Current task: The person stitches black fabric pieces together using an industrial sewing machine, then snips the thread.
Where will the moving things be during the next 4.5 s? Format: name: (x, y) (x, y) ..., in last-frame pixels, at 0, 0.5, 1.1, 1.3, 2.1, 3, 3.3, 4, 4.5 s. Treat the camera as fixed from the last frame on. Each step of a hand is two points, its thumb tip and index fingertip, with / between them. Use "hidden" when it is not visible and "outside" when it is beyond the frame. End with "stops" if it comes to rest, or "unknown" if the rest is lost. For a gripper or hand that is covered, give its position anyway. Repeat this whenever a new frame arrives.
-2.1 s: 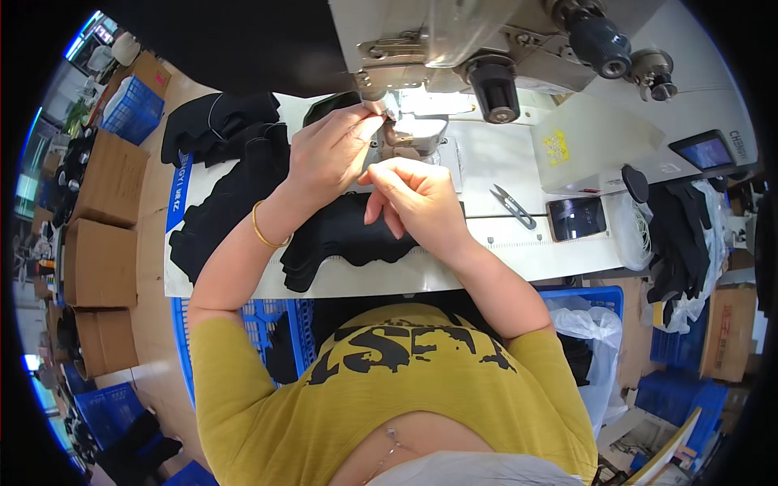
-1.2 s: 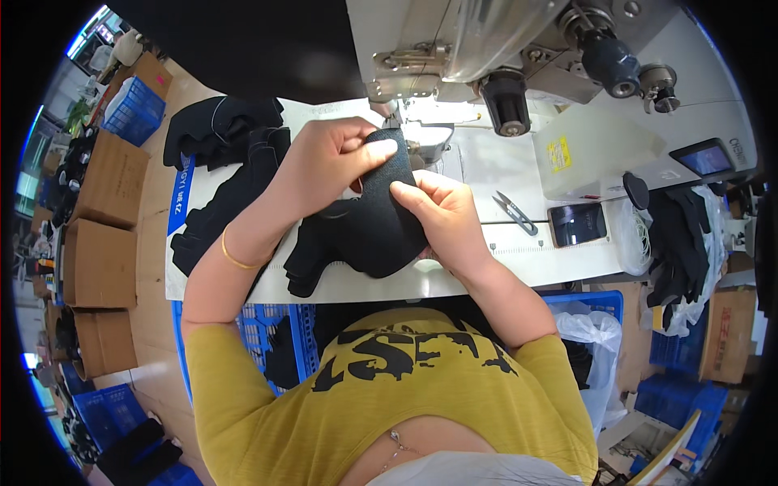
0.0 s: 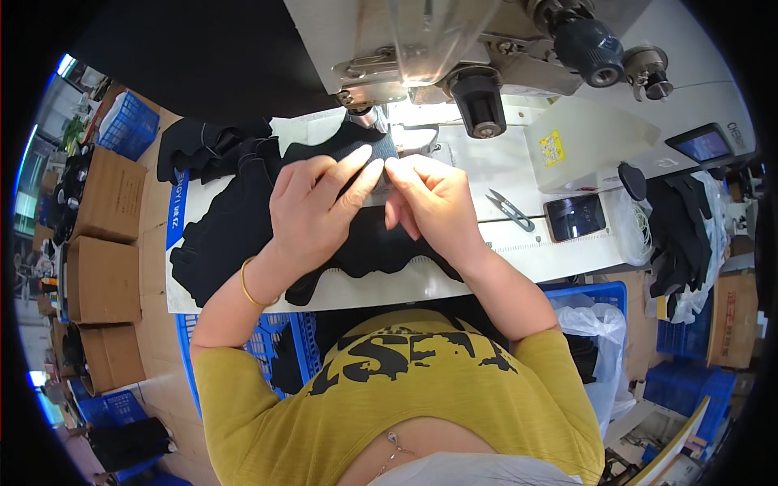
black fabric piece: (340, 148) (317, 126) (259, 192) (226, 228) stops
black fabric piece: (371, 245) (371, 245) (371, 245) (363, 248) (351, 179) (351, 152) (321, 137) (336, 195) (367, 209)
left hand: (352, 195)/(371, 166) (341, 145)/(360, 121) (218, 147)/(230, 146) (201, 184)/(197, 192) (369, 129)/(375, 122) (364, 201)/(383, 190) (360, 175)/(373, 155) (322, 163)/(321, 139) (374, 137)/(375, 136)
right hand: (392, 166)/(385, 193) (396, 175)/(383, 190) (441, 234)/(451, 211) (442, 230)/(445, 213) (391, 164)/(388, 177) (396, 181)/(388, 203) (391, 166)/(382, 184) (340, 278)/(314, 267) (371, 173)/(358, 178)

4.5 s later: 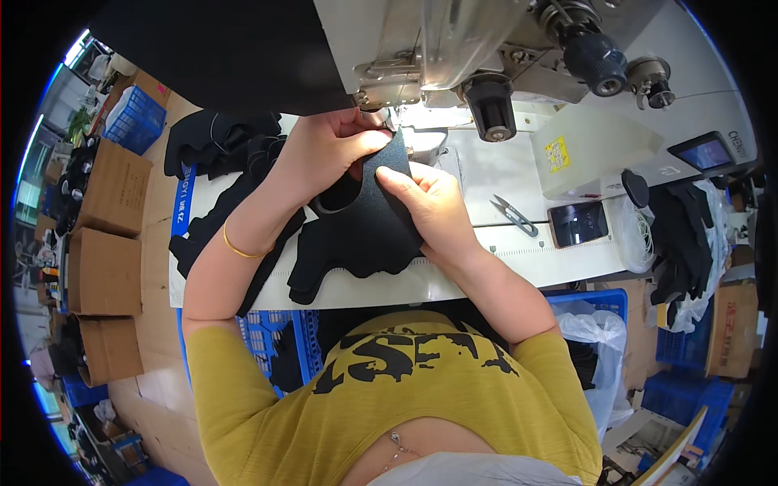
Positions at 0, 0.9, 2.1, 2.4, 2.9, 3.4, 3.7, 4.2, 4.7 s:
black fabric piece: (379, 207) (370, 166) (319, 159) (300, 174) (231, 229) stops
black fabric piece: (316, 261) (316, 261) (316, 261) (377, 244) (361, 223) (365, 176) (370, 167) (339, 144) (272, 161)
left hand: (385, 138)/(386, 137) (368, 215)/(391, 192) (308, 130)/(309, 154) (277, 135)/(283, 147) (380, 184)/(378, 177) (376, 135)/(377, 126) (358, 221)/(376, 204) (369, 183)/(383, 164) (355, 132)/(359, 118)
right hand: (381, 173)/(368, 178) (405, 183)/(400, 211) (436, 243)/(450, 218) (449, 233)/(449, 213) (408, 214)/(408, 209) (401, 177)/(392, 190) (417, 223)/(406, 238) (397, 172)/(387, 191) (391, 191)/(379, 199)

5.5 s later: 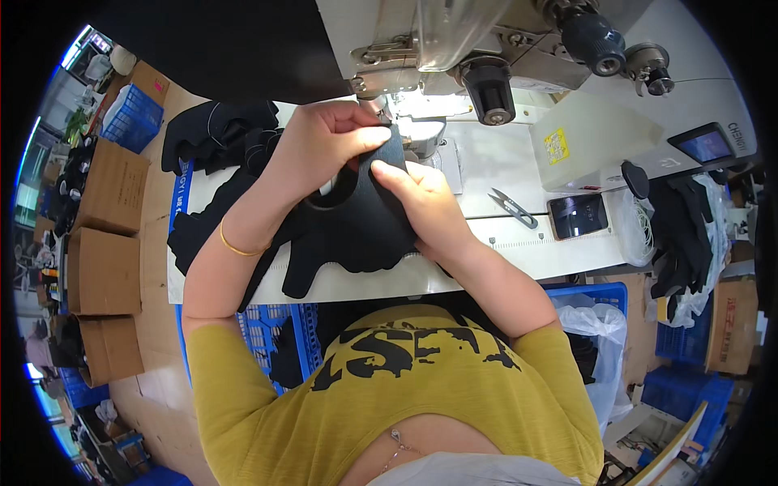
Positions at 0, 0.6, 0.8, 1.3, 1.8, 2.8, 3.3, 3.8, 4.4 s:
black fabric piece: (371, 207) (375, 195) (377, 169) (348, 124) (352, 131) (299, 153) (356, 264) (355, 253) (394, 288)
left hand: (383, 135)/(381, 136) (358, 156)/(357, 134) (378, 228)/(396, 199) (355, 166)/(377, 141) (346, 141)/(355, 107) (322, 83)/(326, 80) (392, 198)/(384, 190) (363, 157)/(365, 177) (434, 195)/(414, 204)
right hand: (377, 167)/(363, 178) (410, 187)/(399, 203) (417, 201)/(407, 221) (396, 153)/(384, 171) (405, 182)/(395, 197) (406, 220)/(401, 234) (398, 245)/(401, 261) (396, 257)/(414, 272) (409, 237)/(415, 252)

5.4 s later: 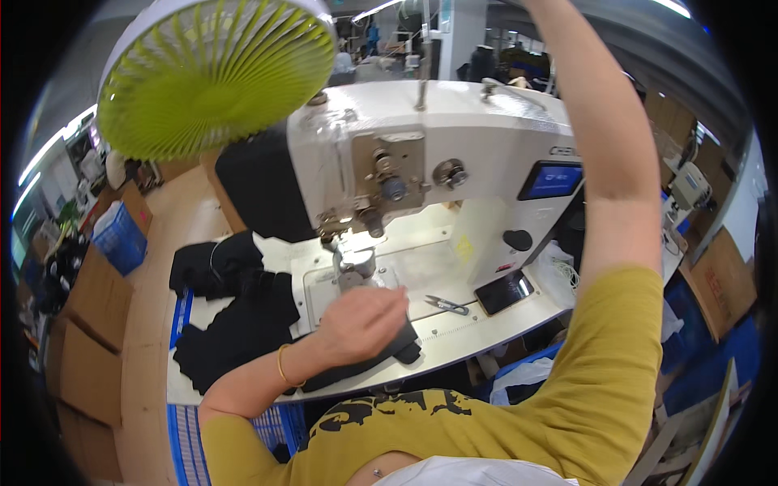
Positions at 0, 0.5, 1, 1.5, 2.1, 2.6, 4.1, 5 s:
metal thread snips: (449, 305) (449, 305) (449, 305) (449, 305) (449, 305) (429, 302) hidden hidden
thin sewing thread: hidden (319, 183) (318, 250) (315, 285) (337, 255) (360, 327) (359, 284) (353, 304)
left hand: (396, 320)/(403, 301) (308, 204)/(302, 205) (306, 235)/(305, 243) (310, 288)/(314, 285) (339, 256)/(322, 237) (352, 334)/(361, 331) (342, 287)/(344, 282) (354, 312)/(356, 315)
right hand: outside (423, 224)/(424, 223) (424, 300)/(423, 293) (323, 278)/(310, 266) (353, 359)/(355, 357) (431, 308)/(434, 298) (375, 291)/(372, 276) (351, 296)/(350, 294)

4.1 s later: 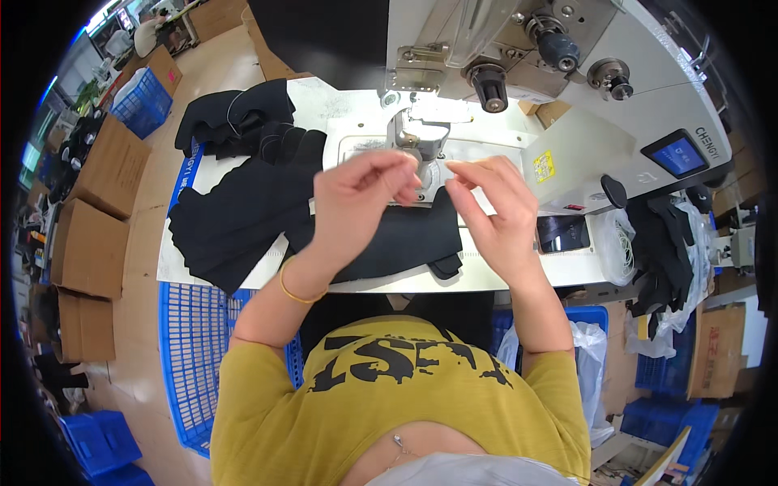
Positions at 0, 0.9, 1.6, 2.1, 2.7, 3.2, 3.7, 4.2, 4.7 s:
metal thread snips: hidden hidden hidden hidden hidden hidden (525, 232) (509, 228) (451, 189)
thin sewing thread: (432, 170) (413, 193) (428, 114) (426, 115) (422, 96) (422, 163) (433, 182) (420, 159) (424, 169)
left hand: (407, 168)/(412, 161) (409, 203)/(410, 207) (397, 99)/(402, 94) (397, 101)/(402, 93) (408, 104)/(408, 97) (418, 166)/(417, 167) (425, 175)/(433, 166) (414, 167)/(414, 166) (417, 168)/(415, 165)
right hand: (449, 187)/(454, 166) (414, 183)/(414, 179) (449, 115)/(457, 111) (442, 123)/(454, 119) (430, 101)/(439, 95) (427, 137)/(434, 123) (441, 203)/(432, 207) (508, 237)/(515, 229) (431, 201)/(445, 201)

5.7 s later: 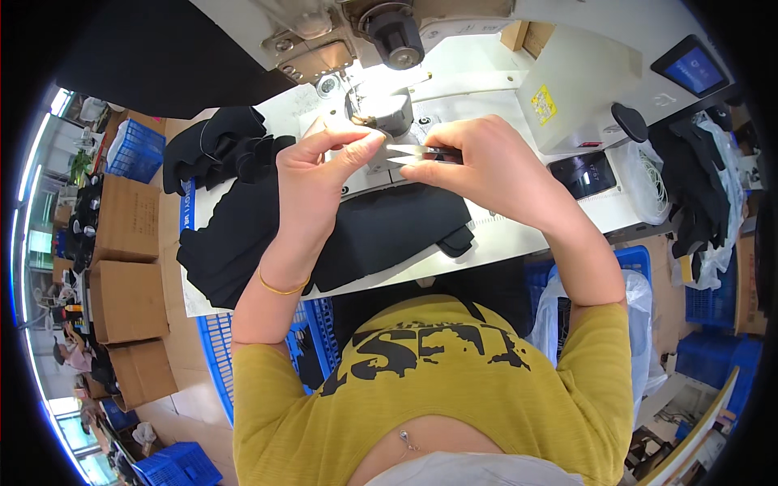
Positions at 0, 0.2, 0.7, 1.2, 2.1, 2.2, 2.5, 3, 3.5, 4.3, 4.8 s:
metal thread snips: (425, 154) (421, 156) (472, 164) (502, 169) (530, 184) (530, 184) (530, 184) (530, 184) (530, 184) hidden hidden
thin sewing thread: (385, 137) (387, 144) (353, 121) (339, 83) (331, 84) (333, 83) (344, 83) (377, 112) (382, 146) (353, 95) (358, 94)
left hand: (375, 143)/(374, 133) (379, 152)/(378, 142) (357, 139)/(354, 126) (333, 96)/(329, 82) (328, 96)/(326, 85) (326, 95)/(326, 83) (327, 94)/(328, 83) (357, 128)/(361, 117) (366, 156)/(366, 151) (335, 119)/(330, 115) (340, 117)/(336, 112)
right hand: (418, 171)/(448, 165) (408, 173)/(445, 163) (467, 176)/(493, 172) (503, 176)/(514, 168) (439, 129)/(441, 113) (423, 120)/(423, 105) (364, 102)/(364, 89) (395, 133)/(404, 127) (398, 154)/(400, 146) (385, 102)/(371, 85) (389, 104)/(372, 88)

